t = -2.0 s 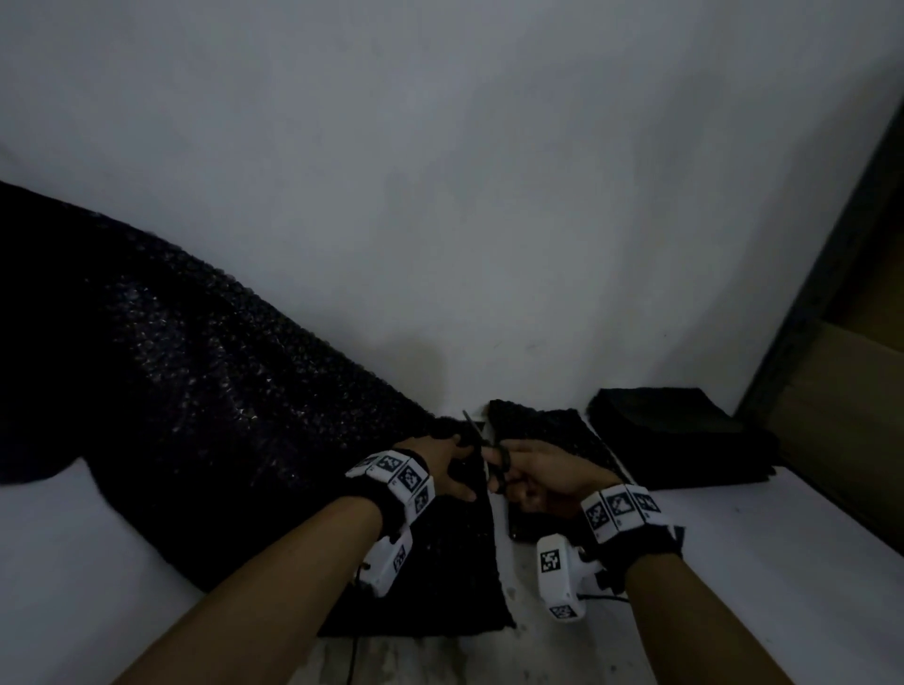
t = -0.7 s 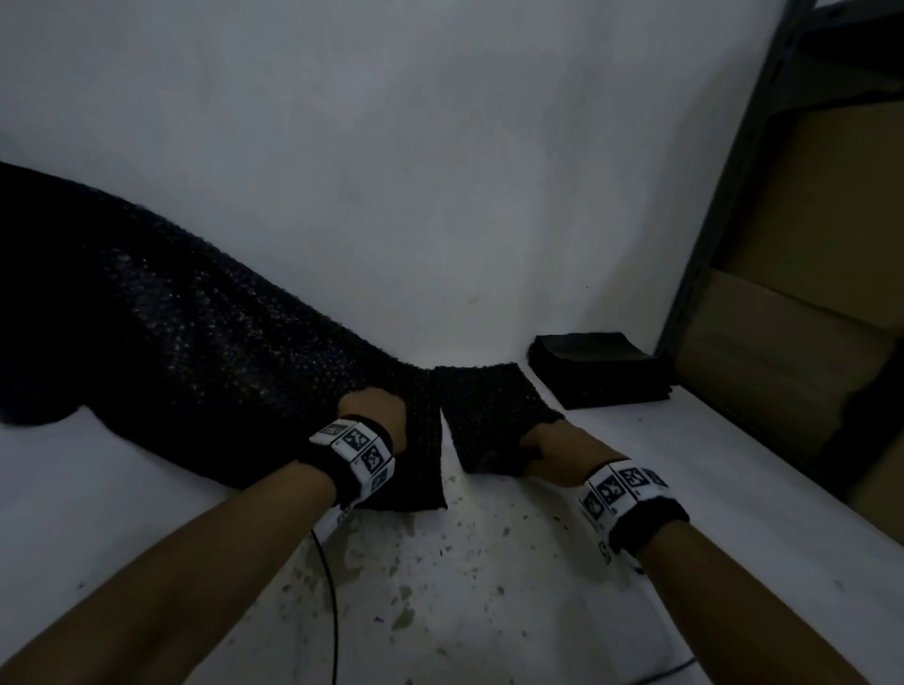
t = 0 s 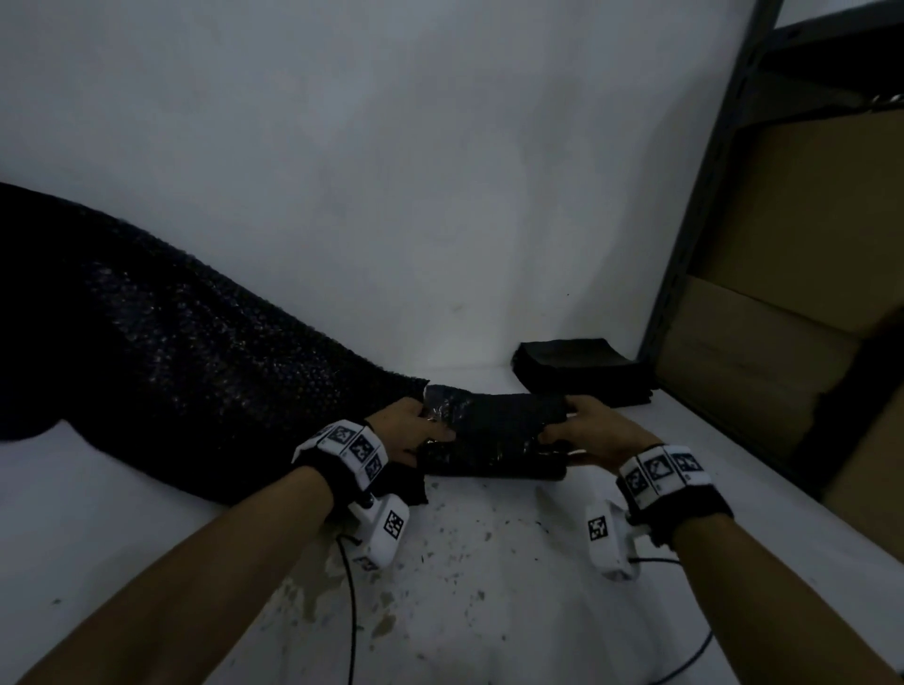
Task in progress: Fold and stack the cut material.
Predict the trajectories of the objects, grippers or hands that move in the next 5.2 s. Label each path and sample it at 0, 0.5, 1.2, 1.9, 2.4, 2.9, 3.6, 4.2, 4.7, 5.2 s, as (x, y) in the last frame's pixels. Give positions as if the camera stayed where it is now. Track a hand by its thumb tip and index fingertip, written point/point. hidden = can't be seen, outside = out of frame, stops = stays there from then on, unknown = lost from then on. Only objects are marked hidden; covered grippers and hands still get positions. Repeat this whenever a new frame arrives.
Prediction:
cut piece of black mesh: (494, 432) (497, 443) (502, 444) (508, 445) (509, 440) (514, 388) (575, 358) (576, 359) (572, 365) (566, 370)
left hand: (457, 438)/(444, 439) (457, 447)/(447, 438) (460, 437)/(451, 417) (488, 459)/(488, 438) (482, 467)/(495, 437) (486, 384)/(454, 395) (548, 366)/(539, 365) (560, 369)/(536, 342) (583, 375)/(555, 347) (582, 392)/(551, 349)
right hand: (540, 445)/(538, 421) (544, 458)/(557, 457) (553, 439)/(561, 438) (552, 435)/(560, 430) (527, 451)/(547, 445) (544, 390)/(534, 381) (612, 362)/(631, 347) (619, 364)/(614, 366) (583, 359)/(578, 346) (567, 361)/(573, 351)

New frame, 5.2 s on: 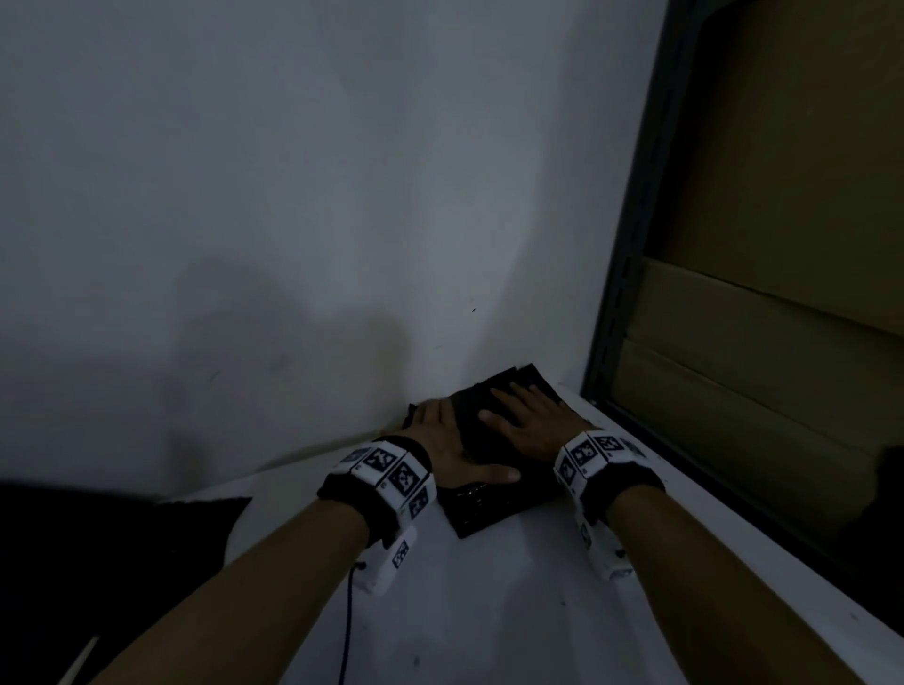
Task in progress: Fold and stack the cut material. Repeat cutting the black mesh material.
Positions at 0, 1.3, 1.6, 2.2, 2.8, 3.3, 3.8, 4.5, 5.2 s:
black-handled scissors: (69, 672) outside (140, 656) (277, 613) (336, 583) (347, 574) (320, 554) (280, 677) (297, 671)
roll of black mesh: (64, 572) outside outside outside outside outside outside outside outside
left hand: (510, 482)/(458, 400) outside outside outside outside/(13, 683) outside outside outside outside
right hand: (485, 416)/(495, 390) outside outside outside outside outside/(315, 680) outside outside outside

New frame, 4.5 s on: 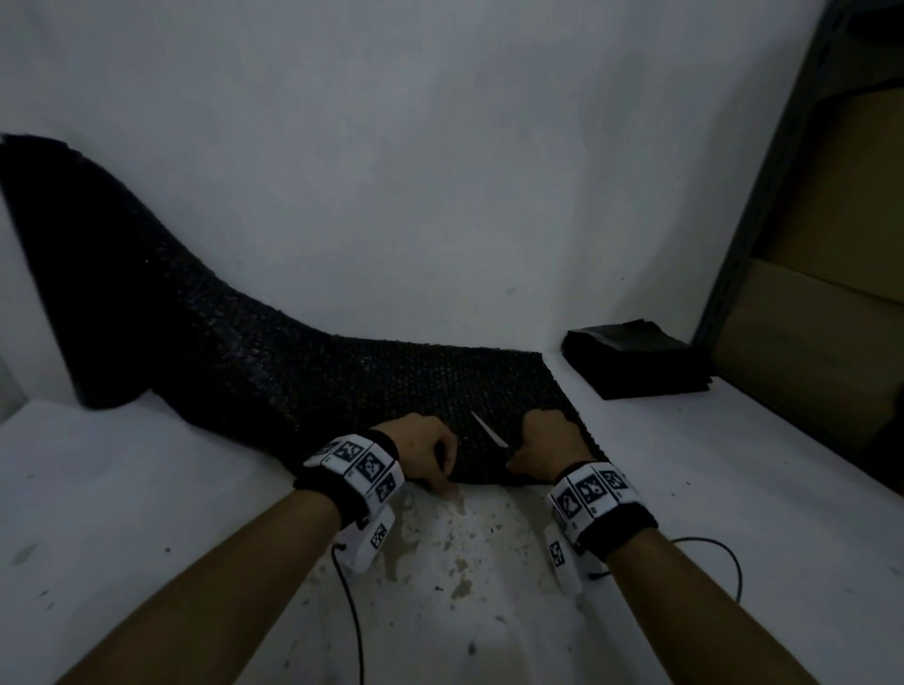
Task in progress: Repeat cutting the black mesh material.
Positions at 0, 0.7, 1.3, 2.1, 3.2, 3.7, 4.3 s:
black-handled scissors: (503, 443) (516, 443) (517, 482) (489, 494) (489, 491) (487, 480) (483, 469)
left hand: (454, 493)/(444, 476) (455, 486)/(452, 481) (459, 468)/(458, 466) (456, 462)/(457, 461) (455, 460)/(459, 465) (453, 461)/(456, 462) (453, 453)/(456, 455)
right hand: (506, 464)/(531, 452) (519, 465)/(540, 462) (515, 489)/(511, 521) (490, 478)/(475, 528) (483, 483)/(475, 506) (477, 471)/(475, 505) (469, 458)/(469, 488)

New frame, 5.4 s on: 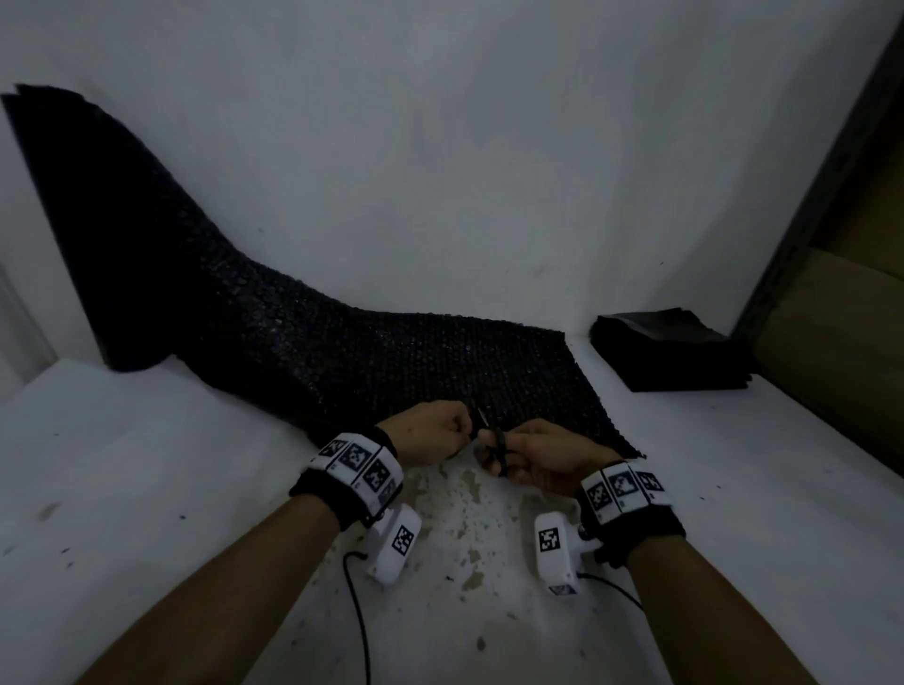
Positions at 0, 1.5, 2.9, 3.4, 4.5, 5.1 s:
black-handled scissors: (493, 435) (491, 419) (485, 406) (478, 395) (472, 372) (473, 379)
left hand: (471, 437)/(469, 441) (459, 453)/(459, 404) (460, 417)/(456, 376) (457, 418)/(454, 379) (453, 419)/(455, 387) (456, 420)/(456, 392)
right hand: (480, 432)/(479, 459) (476, 413)/(478, 447) (471, 401)/(474, 428) (462, 386)/(468, 417) (455, 368)/(465, 400) (457, 373)/(465, 397)

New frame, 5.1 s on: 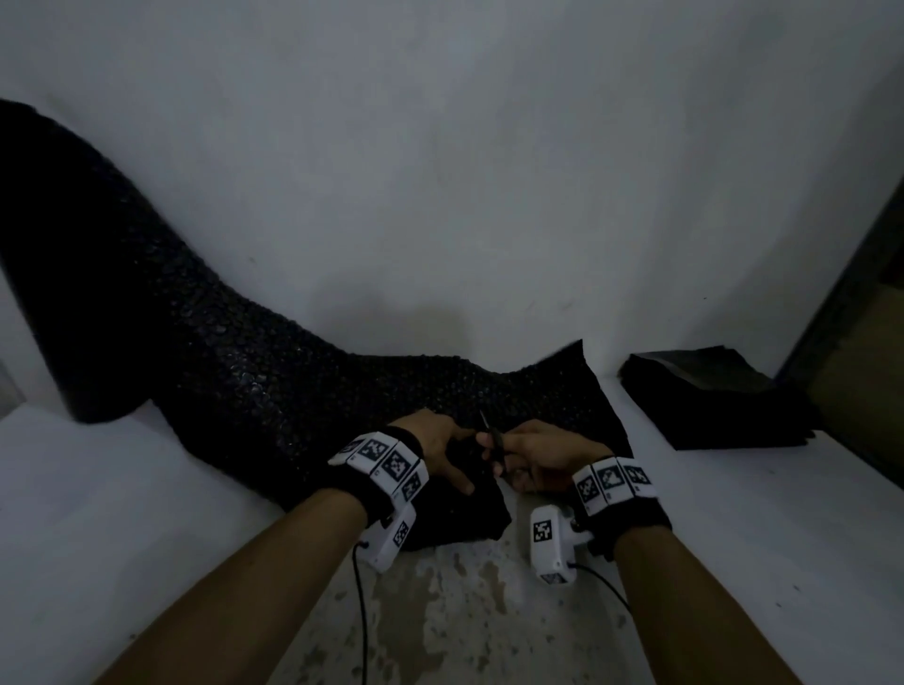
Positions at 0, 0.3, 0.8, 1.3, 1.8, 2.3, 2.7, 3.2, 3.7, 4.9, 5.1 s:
black-handled scissors: (494, 441) (495, 436) (504, 426) (501, 433) (505, 416) (500, 422) (497, 405) (494, 403) (496, 397) (501, 382) (509, 388)
roll of black mesh: (247, 381) (243, 376) (261, 368) (212, 343) (192, 322) (177, 318) (172, 314) (171, 316) (173, 322) (168, 334) (188, 363)
left hand: (474, 491)/(473, 450) (461, 397)/(449, 385) (480, 332)/(440, 349) (467, 325)/(436, 325) (471, 329)/(455, 335) (451, 316)/(441, 319) (465, 319)/(451, 319) (450, 310)/(443, 307) (454, 311)/(448, 307) (449, 333)/(448, 327) (436, 329)/(431, 328)
right hand: (476, 435)/(485, 461) (481, 440)/(486, 462) (490, 449)/(491, 453) (493, 459)/(476, 459) (496, 444)/(476, 443) (490, 455)/(474, 454) (491, 440)/(476, 442) (486, 439)/(470, 437) (479, 425)/(477, 432) (483, 402)/(480, 412) (484, 409)/(491, 407)

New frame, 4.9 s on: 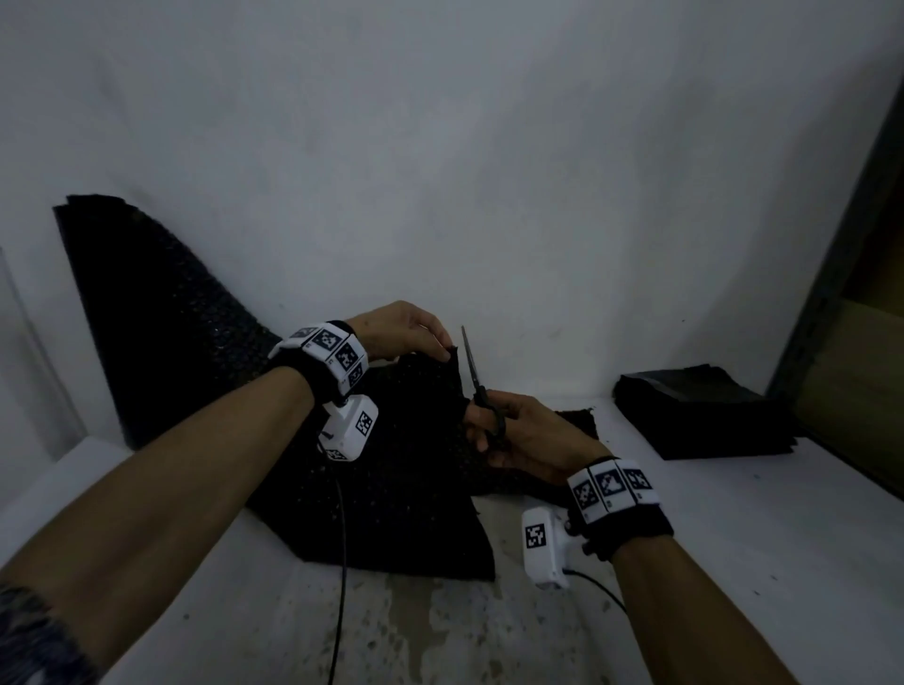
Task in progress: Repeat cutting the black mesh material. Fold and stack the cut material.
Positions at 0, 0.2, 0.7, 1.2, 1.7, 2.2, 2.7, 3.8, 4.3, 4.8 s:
black-handled scissors: (479, 388) (488, 395) (449, 405) (446, 432) (419, 461) (394, 487) hidden hidden hidden hidden
roll of black mesh: (226, 360) (237, 383) (253, 435) stops
cut piece of black mesh: (551, 438) (551, 438) (551, 438) (551, 438) (555, 468) (567, 513) (559, 496) (566, 498) (566, 495) (560, 493)
left hand: (445, 357)/(444, 353) (435, 355)/(430, 355) (480, 410)/(481, 419) (469, 434)/(460, 446) (434, 489)/(387, 488) (552, 596)/(525, 540) (498, 461)/(498, 468) (498, 481)/(493, 469) (509, 495)/(485, 502) (501, 495)/(487, 487)
right hand: (471, 410)/(470, 419) (473, 417)/(481, 417) (449, 423)/(447, 432) (468, 456)/(490, 478) (541, 534)/(536, 489) (558, 501)/(560, 500) (592, 499)/(596, 482) (619, 502)/(627, 510) (632, 487)/(633, 499) (616, 483)/(634, 489)

